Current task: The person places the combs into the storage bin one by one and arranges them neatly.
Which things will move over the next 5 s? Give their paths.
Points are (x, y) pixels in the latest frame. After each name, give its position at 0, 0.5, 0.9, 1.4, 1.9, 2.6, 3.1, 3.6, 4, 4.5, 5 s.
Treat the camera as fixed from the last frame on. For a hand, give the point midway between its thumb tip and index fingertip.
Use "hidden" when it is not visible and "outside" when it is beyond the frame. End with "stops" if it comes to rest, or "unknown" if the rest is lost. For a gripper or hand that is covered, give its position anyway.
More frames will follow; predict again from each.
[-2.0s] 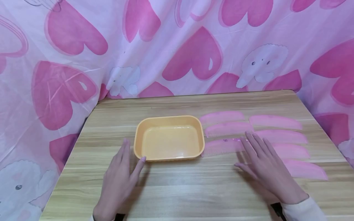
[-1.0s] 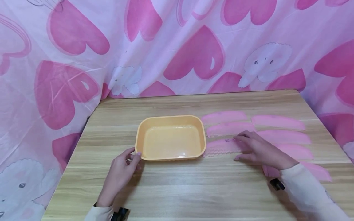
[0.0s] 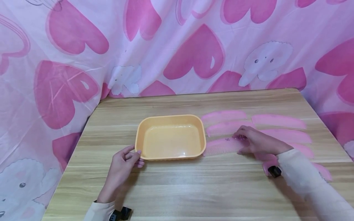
pink plastic comb: (227, 146) (229, 144) (234, 136) (232, 128) (215, 124) (185, 125) (173, 131) (171, 138) (170, 140) stops
right hand: (236, 147) (240, 145) (248, 140) (246, 131) (229, 126) (198, 127) (185, 132) (181, 139) (180, 142) (180, 143) (180, 137)

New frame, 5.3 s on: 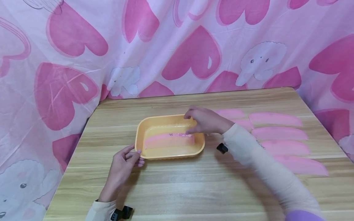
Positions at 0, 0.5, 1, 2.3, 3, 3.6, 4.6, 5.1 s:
pink plastic comb: (228, 127) (228, 127) (228, 127) (229, 126) (228, 127) (228, 127) (228, 119) (223, 114)
right hand: (186, 127) (212, 118) (230, 120) (237, 127) (238, 127) (237, 128) (240, 122) (237, 119)

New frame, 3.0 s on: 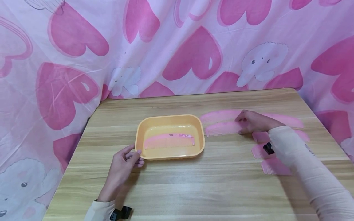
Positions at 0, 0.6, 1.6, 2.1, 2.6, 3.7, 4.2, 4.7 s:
pink plastic comb: (228, 128) (228, 128) (228, 120) (224, 115) (208, 113) (171, 129) (169, 138) (170, 140)
right hand: (239, 128) (238, 128) (241, 123) (237, 120) (224, 118) (186, 130) (181, 138) (181, 141)

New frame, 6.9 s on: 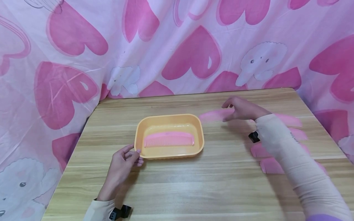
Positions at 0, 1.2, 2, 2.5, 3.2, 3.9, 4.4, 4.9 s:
pink plastic comb: (221, 114) (221, 115) (222, 118) (222, 119) (222, 114) (212, 109) (192, 112) (171, 123)
right hand: (224, 114) (227, 115) (229, 119) (230, 121) (232, 118) (224, 112) (204, 114) (184, 125)

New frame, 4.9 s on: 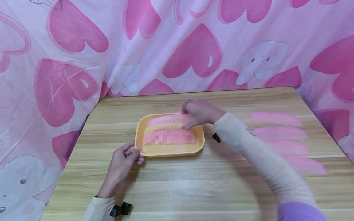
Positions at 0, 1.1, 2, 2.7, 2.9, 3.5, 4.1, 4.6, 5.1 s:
pink plastic comb: (172, 122) (169, 136) stops
pink plastic comb: (299, 165) (299, 165) (299, 165) (299, 165) (294, 163) (292, 163) (287, 163) (272, 151) (239, 130)
right hand: (185, 123) (179, 136) (250, 119) (297, 158) (297, 163) (297, 166) (295, 166) (279, 153) (249, 133)

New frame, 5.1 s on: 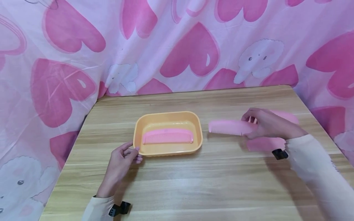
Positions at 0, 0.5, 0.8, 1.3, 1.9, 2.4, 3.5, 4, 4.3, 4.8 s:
pink plastic comb: (236, 128) (205, 123) (181, 125) (167, 131) (168, 135) stops
right hand: (247, 131) (216, 124) (191, 127) (175, 133) (176, 137) (184, 127) (258, 131) (279, 141) (281, 145) (282, 146)

